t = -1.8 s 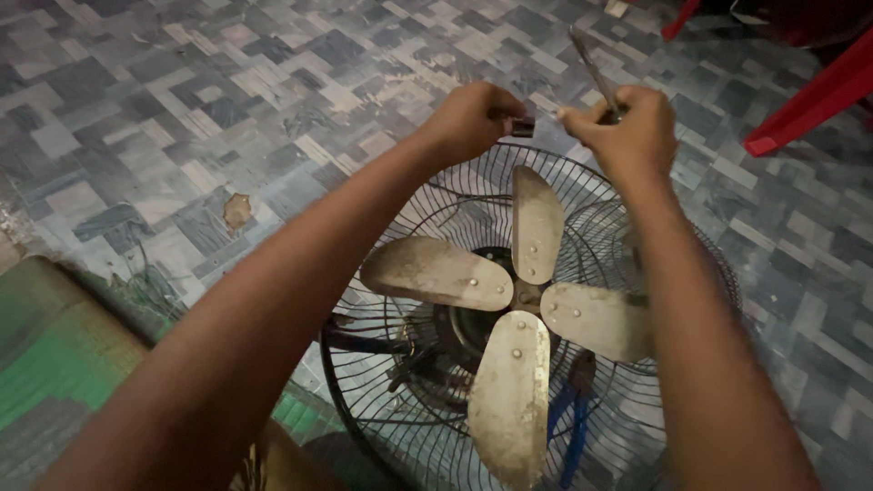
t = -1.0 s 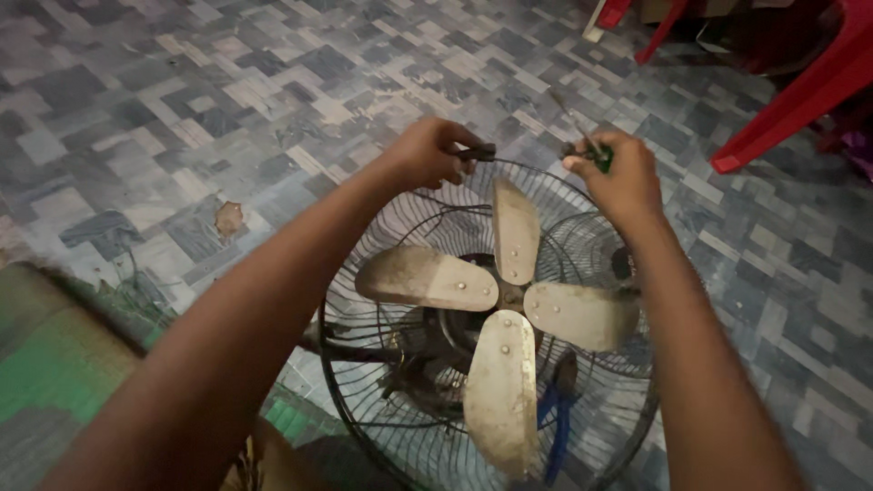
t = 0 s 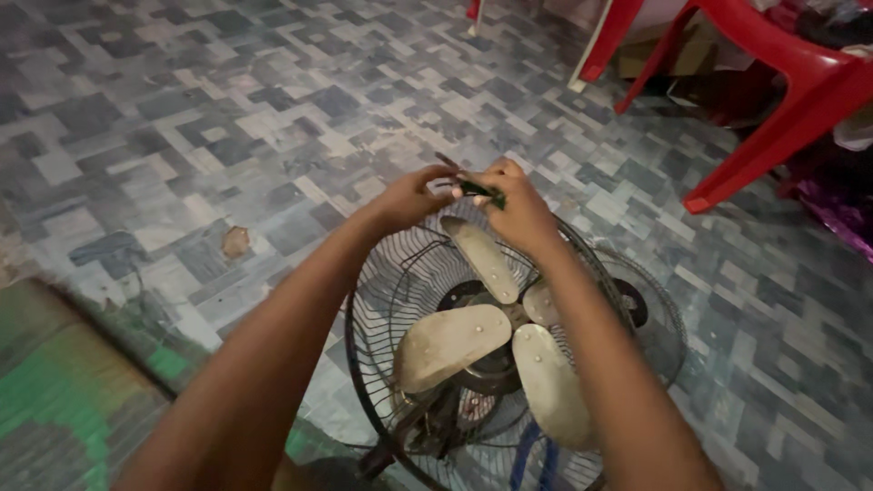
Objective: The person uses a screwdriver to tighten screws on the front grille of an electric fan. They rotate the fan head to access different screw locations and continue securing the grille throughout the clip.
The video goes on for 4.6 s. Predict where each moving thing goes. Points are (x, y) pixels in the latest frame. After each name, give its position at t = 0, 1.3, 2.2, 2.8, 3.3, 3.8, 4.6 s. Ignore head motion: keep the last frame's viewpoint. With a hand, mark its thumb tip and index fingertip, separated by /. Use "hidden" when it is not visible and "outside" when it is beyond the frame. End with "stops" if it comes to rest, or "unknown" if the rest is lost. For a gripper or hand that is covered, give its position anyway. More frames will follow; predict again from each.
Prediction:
black electric fan with cream blades: (507, 321) (518, 305) (521, 298) (518, 301) (531, 295) (532, 300) (529, 304)
green-handled screwdriver: (475, 183) (656, 298) (651, 344) (637, 354) (673, 312) (678, 300) (681, 300)
black grille clamp ring: (491, 341) (518, 315) (519, 306) (518, 304) (536, 302) (532, 327) (524, 325)
left hand: (455, 194)/(449, 176) (410, 213)/(388, 205) (393, 230)/(371, 218) (387, 258)/(363, 247) (395, 328)/(382, 335) (397, 220)/(385, 217) (410, 218)/(418, 216)
right hand: (479, 203)/(467, 176) (615, 296)/(628, 276) (636, 355)/(655, 345) (610, 382)/(640, 375) (662, 335)/(657, 305) (655, 313)/(655, 301) (666, 307)/(680, 310)

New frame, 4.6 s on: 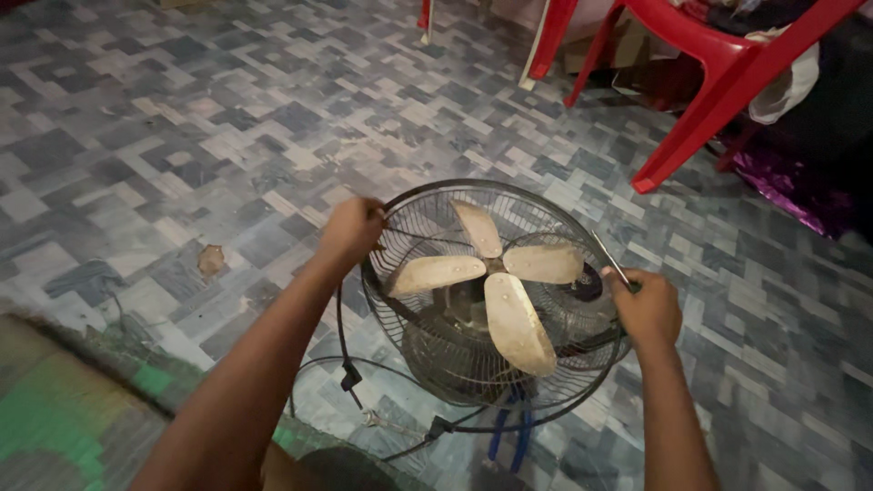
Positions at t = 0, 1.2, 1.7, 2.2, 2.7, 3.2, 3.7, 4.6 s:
green-handled screwdriver: (615, 265) (615, 269) (617, 283) (639, 302) (629, 302) (633, 308) (645, 309) (619, 311)
left hand: (377, 217)/(384, 215) (382, 226)/(385, 220) (367, 264)/(369, 234) (369, 252)/(367, 230) (371, 244)/(376, 228) (371, 243)/(373, 229) (370, 245)/(369, 231) (366, 257)/(364, 235)
right hand: (604, 271)/(616, 273) (606, 280)/(615, 284) (613, 294)/(623, 292) (611, 316)/(626, 304) (611, 315)/(628, 301) (618, 314)/(628, 302) (629, 316)/(632, 305) (614, 329)/(622, 326)

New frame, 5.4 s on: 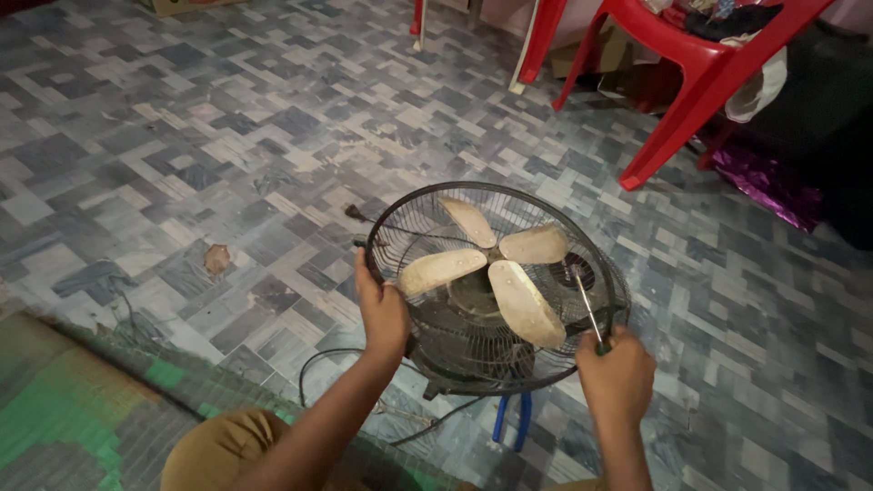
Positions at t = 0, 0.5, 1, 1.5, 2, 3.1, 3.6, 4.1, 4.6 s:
green-handled screwdriver: (592, 318) (592, 316) (610, 286) (612, 286) stops
left hand: (390, 286)/(361, 247) (396, 282)/(365, 256) (454, 339)/(411, 280) (441, 351)/(449, 318) (430, 342)/(446, 326) (426, 348)/(447, 331) (427, 350)/(444, 333) (435, 352)/(444, 334) (431, 345)/(438, 332)
right hand: (588, 333)/(602, 336) (587, 335)/(599, 339) (602, 306)/(611, 309) (602, 310)/(611, 311) (604, 310)/(614, 309) (602, 307)/(612, 303) (602, 310)/(613, 309) (602, 311)/(616, 305) (602, 310)/(618, 303)

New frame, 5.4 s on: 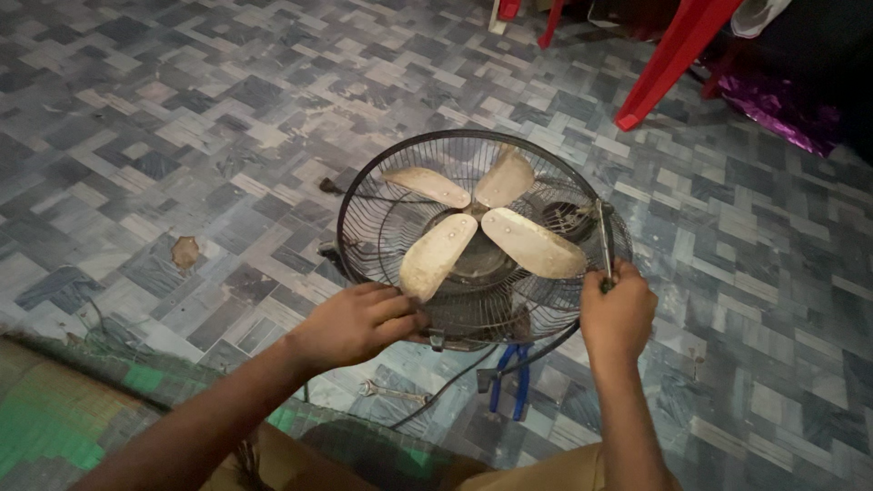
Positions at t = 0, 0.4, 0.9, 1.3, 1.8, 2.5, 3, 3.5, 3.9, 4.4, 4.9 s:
green-handled screwdriver: (604, 250) (606, 252) (604, 251) (608, 248) (609, 250) (609, 253) (594, 347) (565, 358) (547, 352) (539, 347) (519, 348)
left hand: (411, 336)/(423, 318) (412, 337)/(421, 319) (423, 340)/(411, 317) (424, 339)/(416, 314) (435, 342)/(410, 316) stops
right hand: (597, 275)/(612, 266) (598, 272)/(613, 262) (597, 272)/(607, 275) (598, 272)/(611, 272) (600, 271)/(612, 267) (598, 272)/(603, 280) (581, 342)/(582, 301) (561, 350)/(565, 309) (562, 358)/(553, 316) (554, 352)/(541, 316) (537, 365)/(512, 325)

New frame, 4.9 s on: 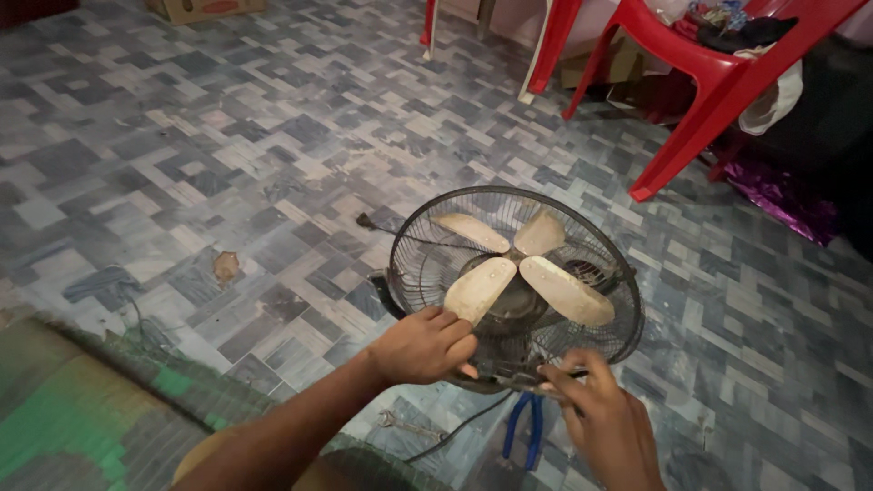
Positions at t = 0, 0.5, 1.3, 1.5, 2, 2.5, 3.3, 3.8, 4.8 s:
green-handled screwdriver: (548, 391) (535, 393) (543, 383) (548, 385) (573, 363) (571, 360) (574, 362) (568, 365) (559, 375)
left hand: (475, 375)/(458, 350) (474, 380)/(459, 351) (473, 381)/(458, 352) (473, 381)/(457, 352) (475, 380)/(467, 356) (479, 380)/(472, 356) (476, 390)/(504, 359) (476, 387)/(492, 369) (467, 384)/(488, 367)
right hand: (565, 409)/(544, 368) (548, 401)/(533, 365) (530, 394)/(525, 368) (526, 394)/(527, 374) (530, 387)/(529, 371) (531, 385)/(531, 372) (529, 388)/(530, 372) stops

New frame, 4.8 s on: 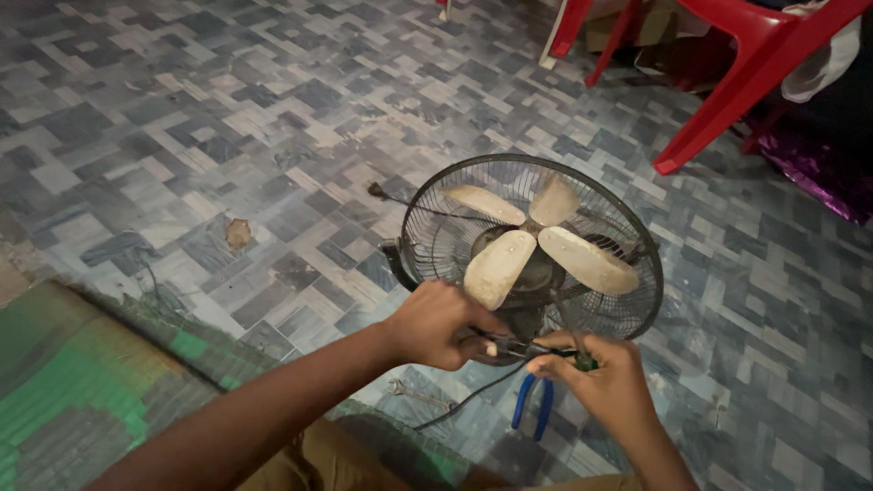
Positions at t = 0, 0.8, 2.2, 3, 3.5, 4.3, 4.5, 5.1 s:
green-handled screwdriver: (578, 348) (549, 370) (526, 370) (524, 370) (554, 346) (552, 352) (555, 352) (561, 346)
left hand: (483, 353)/(505, 338) (485, 351)/(497, 333) (407, 187)/(411, 198) (418, 194)/(411, 201) (405, 195)/(400, 201) (403, 185)/(399, 195) (403, 187)/(398, 197) (404, 197)/(400, 200)
right hand: (541, 362)/(543, 343) (521, 367)/(520, 348) (517, 377)/(515, 348) (512, 373)/(513, 352) (536, 355)/(537, 340) (535, 354)/(538, 335) stops

